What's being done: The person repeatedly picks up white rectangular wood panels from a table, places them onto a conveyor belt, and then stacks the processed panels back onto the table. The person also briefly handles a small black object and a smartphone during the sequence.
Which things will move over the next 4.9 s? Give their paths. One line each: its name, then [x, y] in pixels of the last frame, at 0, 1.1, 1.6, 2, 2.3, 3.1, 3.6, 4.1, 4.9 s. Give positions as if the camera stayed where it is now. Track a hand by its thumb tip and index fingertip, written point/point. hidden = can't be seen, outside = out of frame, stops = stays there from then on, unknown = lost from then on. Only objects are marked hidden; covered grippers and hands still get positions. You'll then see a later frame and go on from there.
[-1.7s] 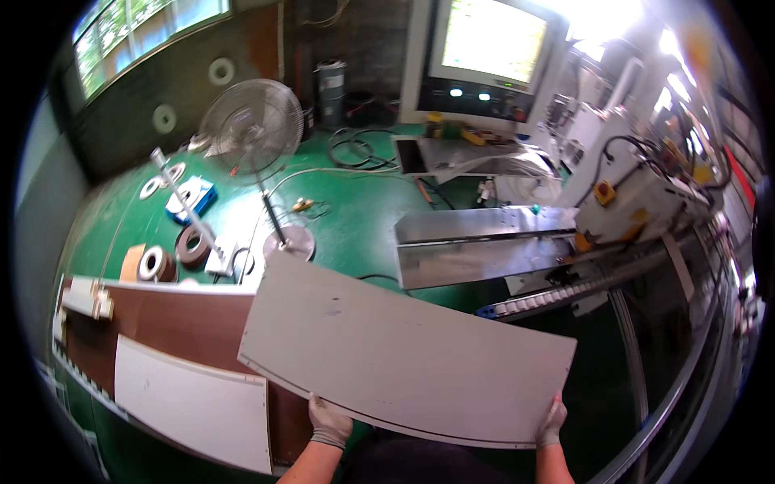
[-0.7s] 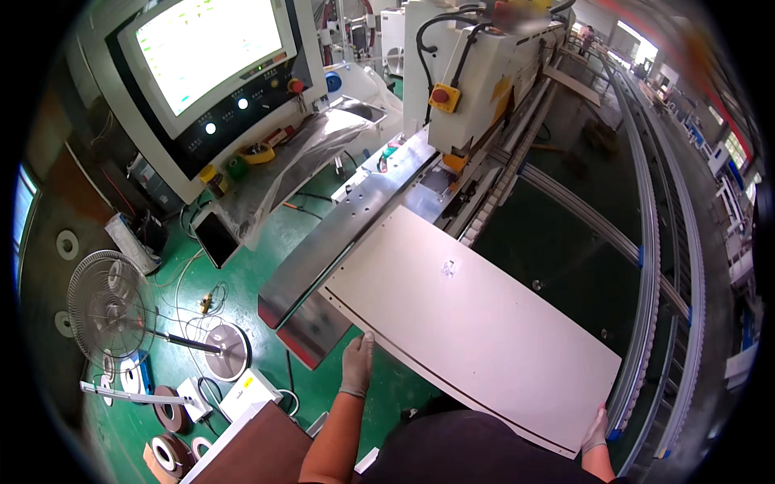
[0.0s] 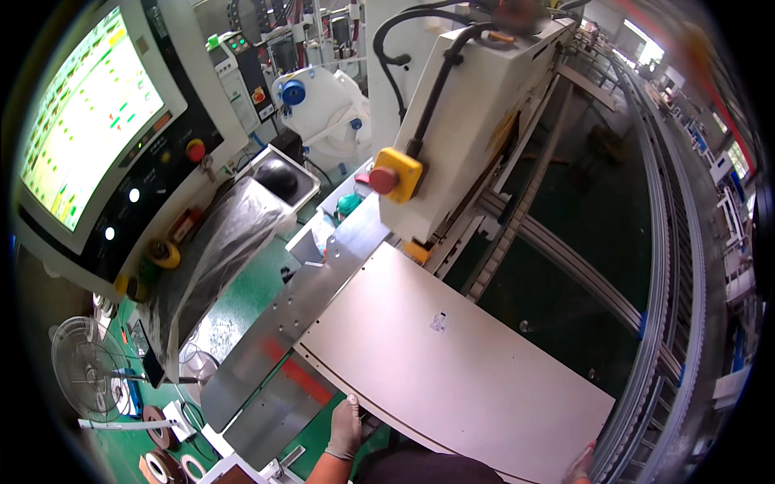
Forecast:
large white grooved panel: [448, 369] [547, 266] [621, 144] stops
left hand: [352, 394]/[369, 400] [405, 353]/[405, 352] outside outside outside outside outside outside outside/[353, 477]
right hand: [592, 444]/[584, 440] [619, 357]/[615, 358] [453, 399]/[449, 395] [444, 428]/[445, 426] [436, 439]/[435, 434] [413, 446]/[411, 442] outside outside [553, 458]/[537, 455]

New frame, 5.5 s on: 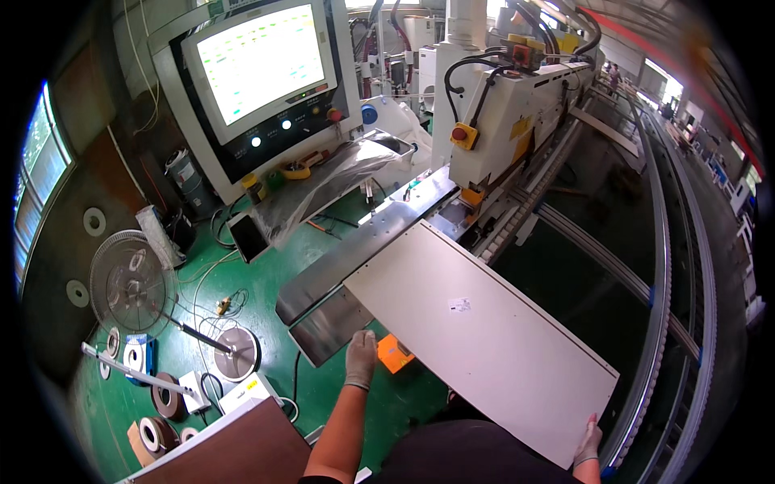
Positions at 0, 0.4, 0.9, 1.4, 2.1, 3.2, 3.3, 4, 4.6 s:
large white grooved panel: [478, 333] [480, 276] [523, 209] [550, 195] [569, 153] stops
left hand: [371, 334]/[374, 342] [388, 315]/[400, 326] [427, 279]/[436, 288] [461, 242]/[471, 247] [431, 304]/[427, 295] [291, 373]/[275, 371] [299, 402]/[290, 403] outside outside
right hand: [595, 414]/[581, 418] [609, 404]/[598, 408] [625, 365]/[613, 374] [631, 325]/[624, 332] [601, 298]/[603, 301] [409, 324]/[422, 324] [411, 324]/[424, 323] [409, 317]/[423, 315] [398, 327]/[406, 321]

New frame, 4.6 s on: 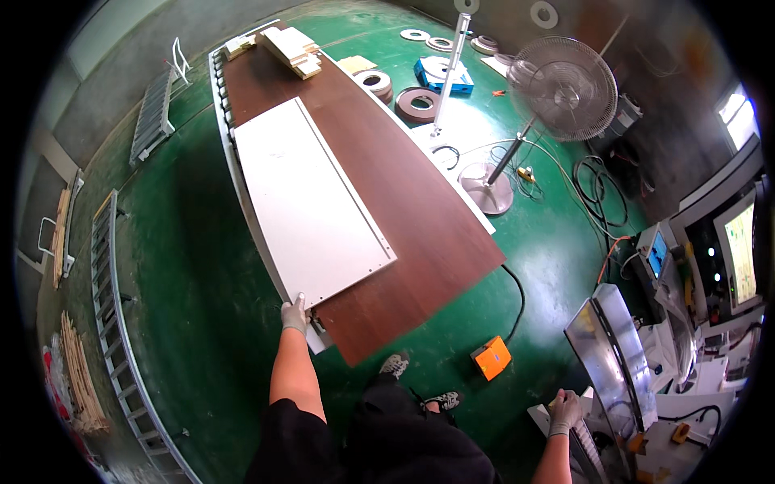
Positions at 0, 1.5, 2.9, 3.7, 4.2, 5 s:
large white grooved panel: [310, 203] [473, 353] [555, 459] [573, 481] outside hidden
left hand: [298, 294]/[295, 303] [353, 297]/[371, 297] [579, 379]/[559, 389] [600, 425]/[586, 433] [602, 441]/[591, 445] [530, 394]/[525, 381]
right hand: [561, 390]/[562, 395] [570, 450]/[557, 456] outside outside outside [587, 429]/[598, 422]

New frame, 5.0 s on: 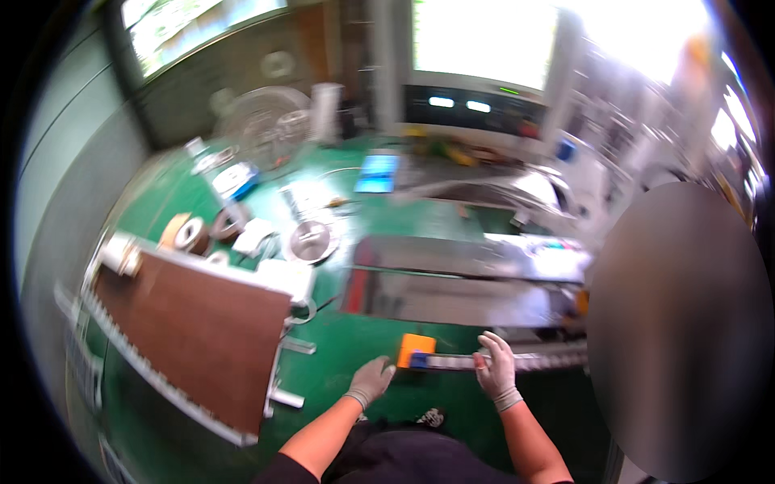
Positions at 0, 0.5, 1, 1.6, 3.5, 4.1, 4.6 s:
stack of long white boards: [121, 254] [121, 254] [121, 254] [121, 254] [121, 254] [121, 254] [144, 267]
left hand: [392, 370]/[386, 362] [270, 460]/[276, 466] outside outside [103, 347]/[106, 349] [102, 238]/[105, 238] [130, 239]/[135, 237]
right hand: [478, 356]/[485, 341] [416, 345]/[423, 342] [274, 409]/[267, 398] [244, 399]/[247, 392] [136, 313]/[135, 318] [130, 285]/[128, 292] [126, 284]/[123, 290]

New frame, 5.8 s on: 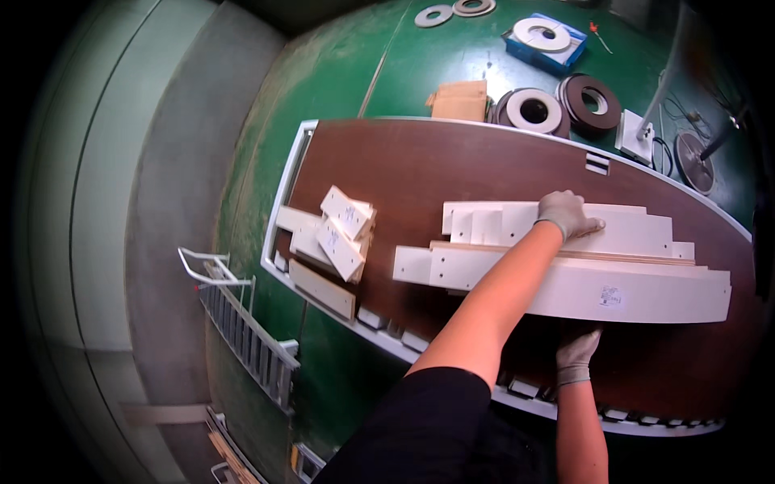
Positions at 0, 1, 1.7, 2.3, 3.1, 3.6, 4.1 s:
stack of long white boards: [569, 264] [701, 355] [691, 340] stops
stack of short white boards: [339, 232] [339, 232] [339, 232] [339, 232] [339, 232] [337, 234] [363, 241]
short white drilled board: [322, 289] [322, 289] [322, 289] [326, 286] [308, 261] [311, 255] [328, 239]
long narrow white board: [300, 224] [300, 224] [300, 224] [300, 224] [300, 224] [300, 224] [337, 190]
left hand: [600, 225]/[573, 211] [698, 321]/[683, 294] [578, 285]/[573, 255] [341, 289]/[339, 297] [323, 258]/[319, 266] [330, 257]/[332, 259] [357, 253]/[353, 244]
right hand: [600, 315]/[590, 298] [650, 387]/[649, 373] [667, 380]/[680, 377] [584, 364]/[606, 354] [409, 285]/[418, 263] [349, 230]/[370, 193] [382, 258]/[415, 223]

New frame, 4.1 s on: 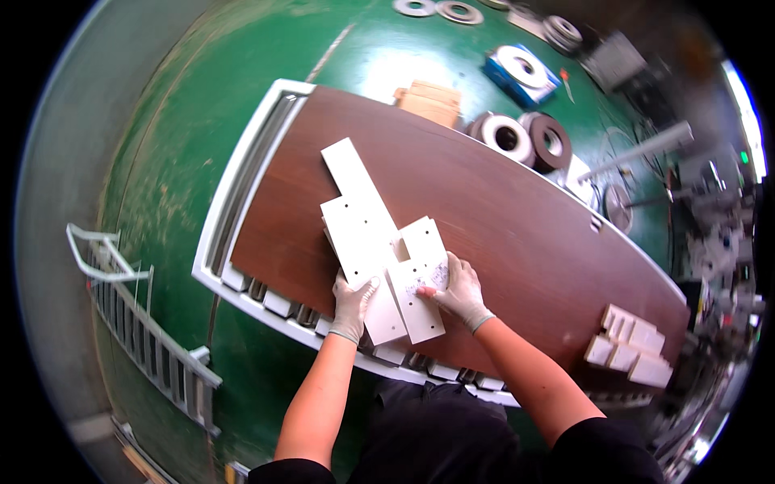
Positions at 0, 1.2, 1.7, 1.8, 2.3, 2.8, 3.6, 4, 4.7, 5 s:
stack of short white boards: [390, 269] [472, 339] [468, 330] [467, 329] [464, 327] [451, 326] [477, 327] [515, 325] [523, 352] [526, 348]
short white drilled board: [362, 269] [502, 351] [544, 331] [542, 327] [542, 333] [531, 328] hidden hidden hidden hidden
long narrow white board: [363, 200] [513, 297] [523, 302] [521, 304] [505, 306] [506, 320] [530, 344] [548, 371] [561, 347] [581, 364]
left hand: [377, 280]/[359, 265] [449, 339]/[437, 316] [474, 340]/[468, 310] [473, 339]/[466, 312] [469, 340]/[464, 318] [458, 339]/[456, 322] [483, 338]/[477, 317] [519, 334]/[514, 312] [531, 368]/[522, 355] [535, 360]/[525, 346]
right hand: [420, 292]/[451, 254] [497, 371]/[505, 358] [481, 349]/[491, 332] [491, 348]/[496, 337] [477, 353]/[473, 352] [477, 357]/[473, 344] [505, 397]/[505, 389] [518, 417]/[521, 410] [535, 398]/[539, 394] [560, 404]/[564, 396]

